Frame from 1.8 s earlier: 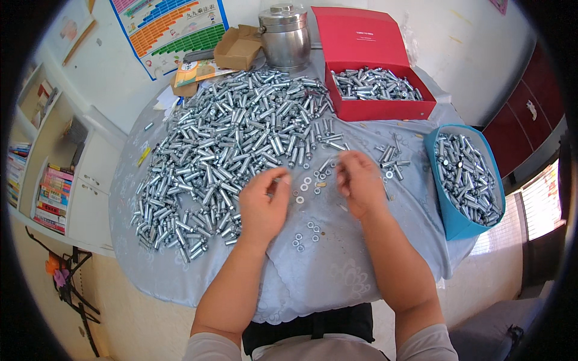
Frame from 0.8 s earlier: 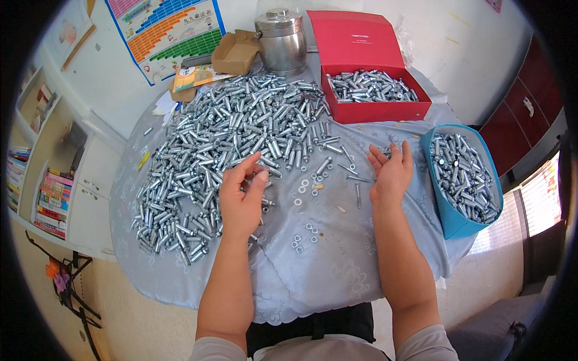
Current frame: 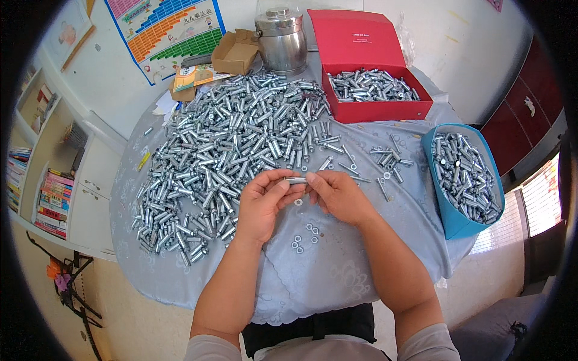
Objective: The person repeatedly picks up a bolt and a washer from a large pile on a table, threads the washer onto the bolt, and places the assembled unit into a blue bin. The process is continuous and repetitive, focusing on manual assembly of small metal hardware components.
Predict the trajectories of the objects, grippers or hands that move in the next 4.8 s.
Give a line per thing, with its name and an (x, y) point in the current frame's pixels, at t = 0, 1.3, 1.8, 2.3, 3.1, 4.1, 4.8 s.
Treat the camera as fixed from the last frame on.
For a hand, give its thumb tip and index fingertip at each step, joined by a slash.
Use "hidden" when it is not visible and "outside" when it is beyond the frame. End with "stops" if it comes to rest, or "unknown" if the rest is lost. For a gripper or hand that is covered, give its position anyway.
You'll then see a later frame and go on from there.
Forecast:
silver expansion bolt: hidden hidden hidden hidden hidden (263, 185) (272, 171)
left hand: (285, 180)/(290, 172) (283, 178)/(288, 179) (283, 178)/(289, 180) (289, 181)/(294, 177) (288, 183)/(291, 179) (265, 190)/(257, 181) (270, 175)/(268, 161)
right hand: (311, 174)/(311, 194) (310, 179)/(307, 176) (312, 176)/(309, 178) (315, 172)/(313, 178) (314, 172)/(316, 189) (395, 144)/(397, 142) (327, 164)/(321, 168)

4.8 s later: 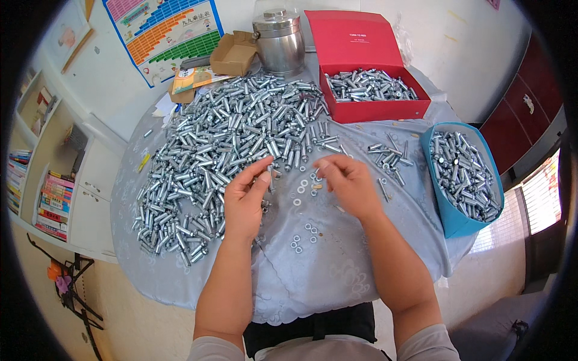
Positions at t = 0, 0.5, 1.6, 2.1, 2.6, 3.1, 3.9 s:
silver expansion bolt: (270, 171) (292, 178) (297, 180) stops
left hand: (268, 176)/(266, 161) (283, 180)/(282, 172) (283, 178)/(288, 179) (282, 178)/(287, 179) (279, 177)/(285, 179) (289, 183)/(291, 177) (286, 183)/(287, 178)
right hand: (325, 164)/(319, 168) (308, 173)/(304, 191) (308, 182)/(305, 177) (308, 179)/(305, 176) (310, 179)/(306, 178) (309, 178)/(309, 182) (313, 181)/(308, 189)

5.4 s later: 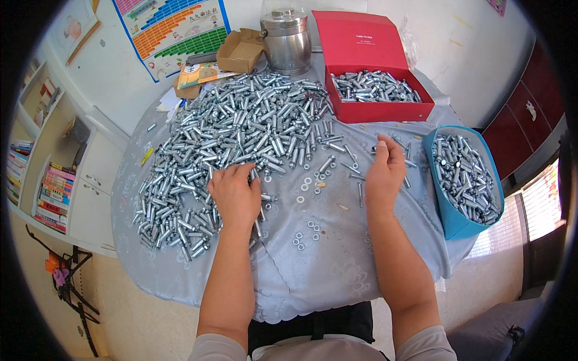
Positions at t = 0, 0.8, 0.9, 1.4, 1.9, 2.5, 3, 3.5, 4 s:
left hand: (256, 181)/(252, 167) (288, 180)/(290, 172) (289, 180)/(291, 173) (283, 175)/(288, 172) (286, 175)/(291, 174) (284, 174)/(289, 174) (283, 174)/(289, 174) (283, 174)/(289, 174) (277, 168)/(282, 189)
right hand: (382, 144)/(380, 139) (316, 170)/(315, 191) (316, 169)/(315, 191) (314, 171)/(312, 178) (311, 180)/(310, 172) (312, 179)/(310, 173) (311, 179)/(309, 174) (312, 179)/(311, 176) (311, 184)/(308, 172)

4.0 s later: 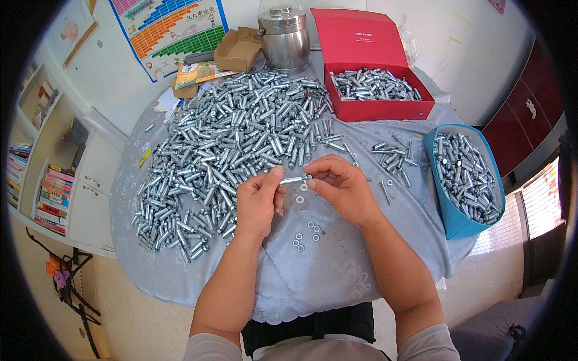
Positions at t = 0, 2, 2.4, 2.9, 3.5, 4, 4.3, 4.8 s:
silver expansion bolt: hidden hidden (266, 188) (300, 181) stops
left hand: (277, 168)/(282, 189) (251, 194)/(250, 183) (263, 195)/(258, 184) (292, 186)/(293, 183) (284, 177)/(288, 180) stops
right hand: (311, 184)/(308, 171) (394, 143)/(395, 137) (367, 145)/(363, 142) (310, 173)/(313, 188) (308, 179)/(305, 176) (308, 181)/(305, 174) (309, 180)/(306, 177) (311, 176)/(307, 176)

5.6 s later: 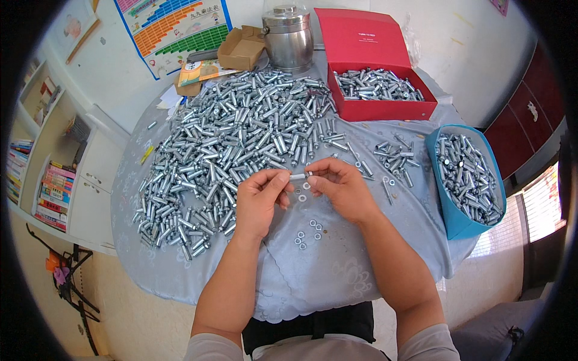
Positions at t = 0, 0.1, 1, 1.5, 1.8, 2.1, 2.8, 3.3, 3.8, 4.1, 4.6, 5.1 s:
silver expansion bolt: hidden hidden hidden hidden hidden hidden (264, 168) (301, 181) (301, 176) stops
left hand: (283, 173)/(289, 175) (282, 172)/(288, 179) (289, 179)/(294, 172) (291, 181)/(294, 172) (263, 176)/(257, 164) (226, 187)/(223, 172) (270, 176)/(265, 161) (289, 176)/(294, 169) (286, 175)/(291, 174) stops
right hand: (310, 182)/(308, 174) (310, 182)/(308, 172) (314, 176)/(310, 173) (322, 173)/(318, 174) (351, 153)/(351, 153) (397, 146)/(398, 143) (344, 152)/(339, 154) (310, 174)/(306, 191) (316, 170)/(312, 172) (314, 174)/(311, 172) stops

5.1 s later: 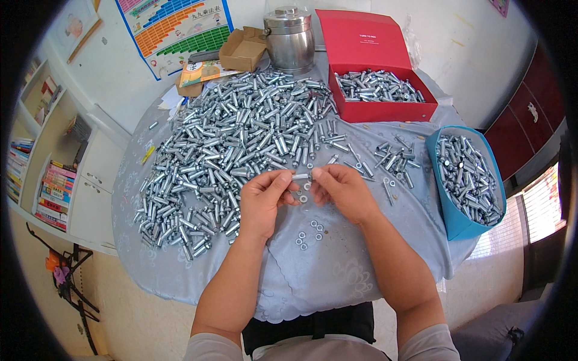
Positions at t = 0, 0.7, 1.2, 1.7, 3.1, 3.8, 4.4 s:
left hand: (285, 174)/(292, 173) (295, 180)/(299, 169) (296, 182)/(300, 177) (240, 182)/(242, 166) (297, 181)/(300, 172) (290, 175)/(296, 172) (288, 174)/(294, 170)
right hand: (315, 177)/(311, 174) (316, 176)/(312, 181) (323, 169)/(314, 175) (398, 146)/(399, 140) (320, 168)/(324, 190) (318, 172)/(317, 185) (315, 179)/(313, 173)

